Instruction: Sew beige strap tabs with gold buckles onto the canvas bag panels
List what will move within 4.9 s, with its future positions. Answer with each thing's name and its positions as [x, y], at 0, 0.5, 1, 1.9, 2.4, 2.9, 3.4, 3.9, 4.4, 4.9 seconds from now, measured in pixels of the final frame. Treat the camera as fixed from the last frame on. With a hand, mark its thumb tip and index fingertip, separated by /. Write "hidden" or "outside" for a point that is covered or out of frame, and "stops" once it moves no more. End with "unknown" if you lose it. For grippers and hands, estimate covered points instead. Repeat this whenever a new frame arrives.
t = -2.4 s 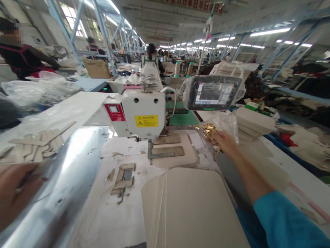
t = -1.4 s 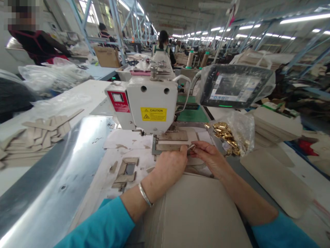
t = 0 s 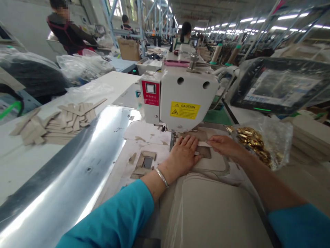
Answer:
beige strap tab: [199, 143] [196, 143] [197, 143] [197, 142] [197, 142] [191, 142] [193, 143] [192, 143] [177, 140] [163, 135]
gold metal buckle: [210, 143] [208, 141] [211, 143] [213, 146] [212, 143] [212, 144] [212, 145] [211, 145] [196, 143] [180, 138]
beige canvas bag panel: [200, 151] [200, 151] [200, 151] [200, 151] [200, 151] [200, 151] [200, 151] [198, 149] [182, 148] [168, 143]
left hand: [202, 156]/[198, 140] [199, 156]/[193, 140] [198, 155]/[194, 141] [197, 155]/[194, 141] [197, 155]/[194, 141] [204, 156]/[204, 145] [188, 155]/[185, 146] [180, 154]/[179, 145] [167, 147]/[162, 141] [153, 144]/[148, 137]
right hand: [204, 141]/[209, 145] [203, 141]/[206, 146] [201, 144]/[212, 147] [207, 142]/[212, 142] [203, 143]/[212, 144] [205, 143]/[211, 144] [208, 144]/[211, 145] [208, 144]/[211, 145] [194, 142]/[196, 143] [179, 138]/[180, 141]

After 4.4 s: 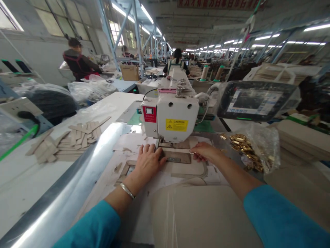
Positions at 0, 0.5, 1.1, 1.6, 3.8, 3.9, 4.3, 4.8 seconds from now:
beige strap tab: [176, 150] [163, 147] [179, 147] [189, 148] hidden hidden hidden hidden
gold metal buckle: [193, 152] [179, 148] [196, 150] [208, 150] hidden hidden hidden hidden
beige canvas bag panel: [180, 157] [167, 153] [183, 153] [195, 153] hidden hidden hidden hidden
beige canvas bag panel: [213, 218] [213, 218] [213, 218] [213, 218] [214, 158] [209, 158] [197, 158] [194, 156]
left hand: [166, 157]/[161, 152] [154, 155]/[149, 149] [164, 159]/[162, 148] [177, 168]/[177, 167] [192, 193]/[199, 185] [183, 189]/[191, 179] [178, 189]/[183, 174] [179, 181]/[186, 177]
right hand: [191, 151]/[193, 152] [177, 149]/[178, 151] [193, 149]/[195, 149] [204, 149]/[206, 150] [224, 150]/[223, 151] [215, 149]/[214, 149] [207, 148]/[208, 148] [227, 177]/[218, 169]

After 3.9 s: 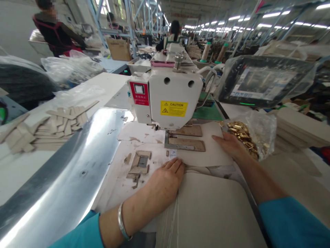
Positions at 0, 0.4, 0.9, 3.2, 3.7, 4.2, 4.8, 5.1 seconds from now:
beige canvas bag panel: [206, 145] [193, 146] [190, 144] [193, 145] stops
beige strap tab: hidden hidden hidden [51, 140] hidden hidden [205, 145] [202, 144]
left hand: [178, 177]/[187, 167] [173, 177]/[178, 162] [174, 169]/[182, 165] [55, 144]/[62, 144] unknown
right hand: [213, 136]/[211, 137] [204, 136]/[204, 135] [223, 165]/[215, 157] unknown

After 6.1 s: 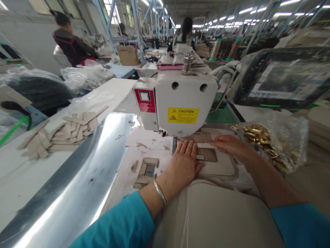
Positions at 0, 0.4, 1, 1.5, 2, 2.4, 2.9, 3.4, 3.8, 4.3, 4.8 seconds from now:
beige strap tab: [201, 145] [200, 145] [198, 145] [193, 145] [198, 146] [201, 146] [202, 145] [203, 145] [202, 146] [194, 145] [197, 145]
left hand: [203, 164]/[196, 144] [201, 162]/[191, 144] [197, 160]/[188, 143] [215, 161]/[211, 145] [200, 160]/[189, 149] [201, 161]/[202, 148] [201, 160]/[202, 148] [201, 161]/[202, 147] [201, 161]/[202, 147] [210, 159]/[214, 151] [195, 161]/[191, 150]

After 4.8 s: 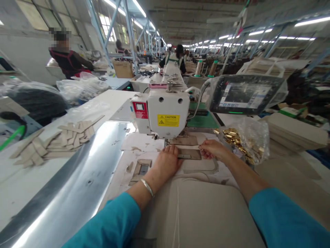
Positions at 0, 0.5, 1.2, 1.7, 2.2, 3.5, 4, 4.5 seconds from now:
beige canvas bag panel: [190, 153] [191, 153] [170, 153] [164, 149] [180, 150] [192, 154] hidden hidden
beige strap tab: [185, 147] [185, 147] [166, 146] [160, 143] [174, 144] [185, 146] hidden hidden
gold metal buckle: [201, 148] [201, 148] [181, 147] [174, 143] [191, 145] [206, 144] hidden hidden
beige canvas bag panel: [217, 216] [217, 216] [217, 216] [217, 216] [217, 216] hidden [215, 206] [211, 217]
left hand: [183, 160]/[179, 151] [175, 158]/[177, 153] [157, 153]/[155, 153] [150, 149]/[150, 149] [162, 157]/[167, 153] unknown
right hand: [199, 148]/[201, 149] [200, 148]/[202, 150] [181, 147]/[182, 148] [174, 144]/[174, 146] [189, 145]/[190, 145] [201, 145]/[202, 146] unknown

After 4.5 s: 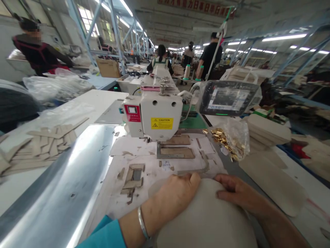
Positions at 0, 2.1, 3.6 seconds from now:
beige canvas bag panel: [206, 216] [184, 153] [182, 153]
left hand: [190, 184]/[195, 184] [182, 186]/[174, 170] [179, 183]/[176, 177]
right hand: [215, 194]/[210, 189] [194, 137]/[194, 129] [207, 171]/[201, 169]

